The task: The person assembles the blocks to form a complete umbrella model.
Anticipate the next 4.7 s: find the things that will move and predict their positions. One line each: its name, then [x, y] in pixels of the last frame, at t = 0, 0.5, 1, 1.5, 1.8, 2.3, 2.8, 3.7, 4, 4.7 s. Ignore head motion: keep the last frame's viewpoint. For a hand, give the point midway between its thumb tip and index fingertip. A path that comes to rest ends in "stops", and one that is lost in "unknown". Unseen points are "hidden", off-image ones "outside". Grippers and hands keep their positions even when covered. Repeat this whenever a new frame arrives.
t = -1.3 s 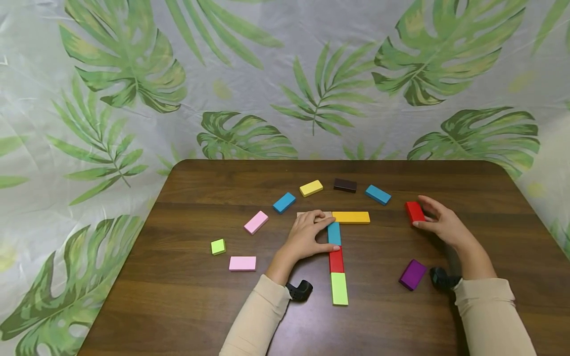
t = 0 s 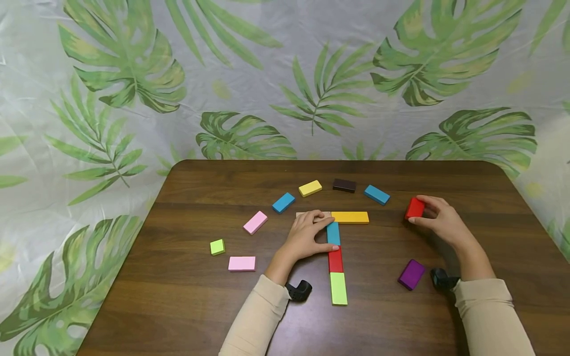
red block: [415, 209] [409, 201] [390, 196] [373, 197] [370, 201] [376, 206] [376, 211] stops
right hand: [415, 206] [407, 200] [390, 197] [374, 197] [371, 200] [377, 204] [378, 210] [374, 210] [374, 210] [381, 201]

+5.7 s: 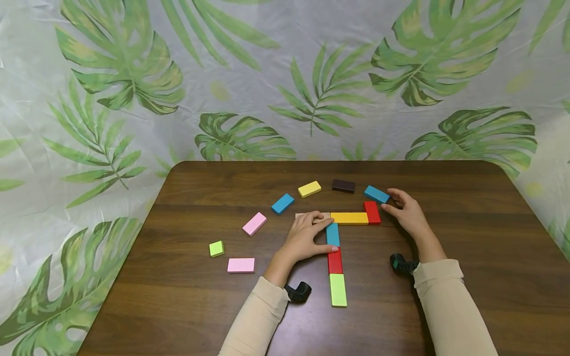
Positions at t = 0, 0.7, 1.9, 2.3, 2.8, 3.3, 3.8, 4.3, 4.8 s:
blue block: [377, 195] [378, 195] [366, 192] [363, 191] [360, 192] [360, 192] [360, 192] [359, 192] [356, 188]
right hand: [387, 196] [387, 197] [376, 193] [373, 192] [371, 192] [371, 193] [371, 192] [370, 192] [360, 184]

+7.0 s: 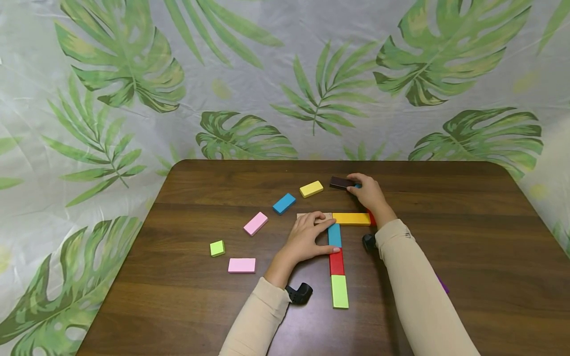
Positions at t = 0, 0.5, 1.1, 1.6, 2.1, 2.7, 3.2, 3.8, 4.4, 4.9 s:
right hand: [350, 182] [350, 182] [350, 183] [349, 183] [350, 176] [357, 172] [368, 183] [373, 198] stops

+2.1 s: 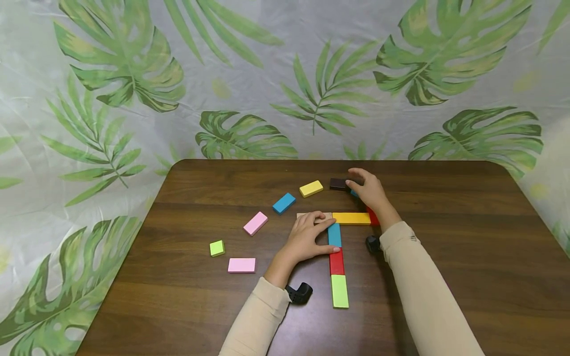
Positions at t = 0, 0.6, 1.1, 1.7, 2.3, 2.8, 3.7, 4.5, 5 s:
right hand: [350, 176] [357, 171] [368, 182] [373, 198] stops

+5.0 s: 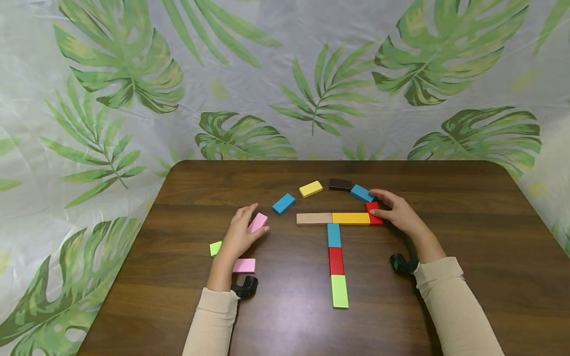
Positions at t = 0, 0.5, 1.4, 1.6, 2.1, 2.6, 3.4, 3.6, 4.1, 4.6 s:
pink block: [257, 222] [261, 225] [276, 230] [282, 231] [285, 228] [286, 222] [289, 213] stops
left hand: [267, 215] [269, 224] [283, 229] [288, 230] [291, 226] [291, 222] [294, 213] [295, 212] unknown

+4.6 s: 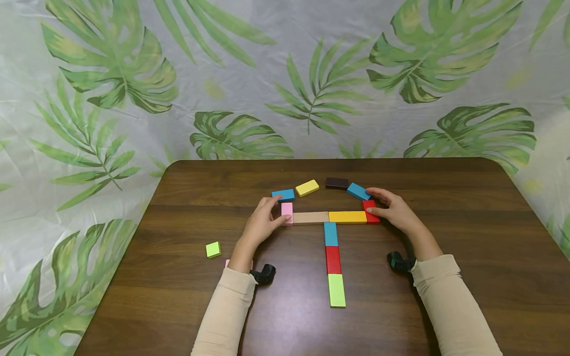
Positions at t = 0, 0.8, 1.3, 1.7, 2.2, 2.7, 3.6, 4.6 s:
blue block: [283, 195] [283, 195] [285, 195] [287, 195] [289, 194] [291, 194] [294, 193] [296, 193]
left hand: [290, 205] [279, 194] [282, 196] [284, 195] [286, 195] [288, 195] [291, 193] [294, 193]

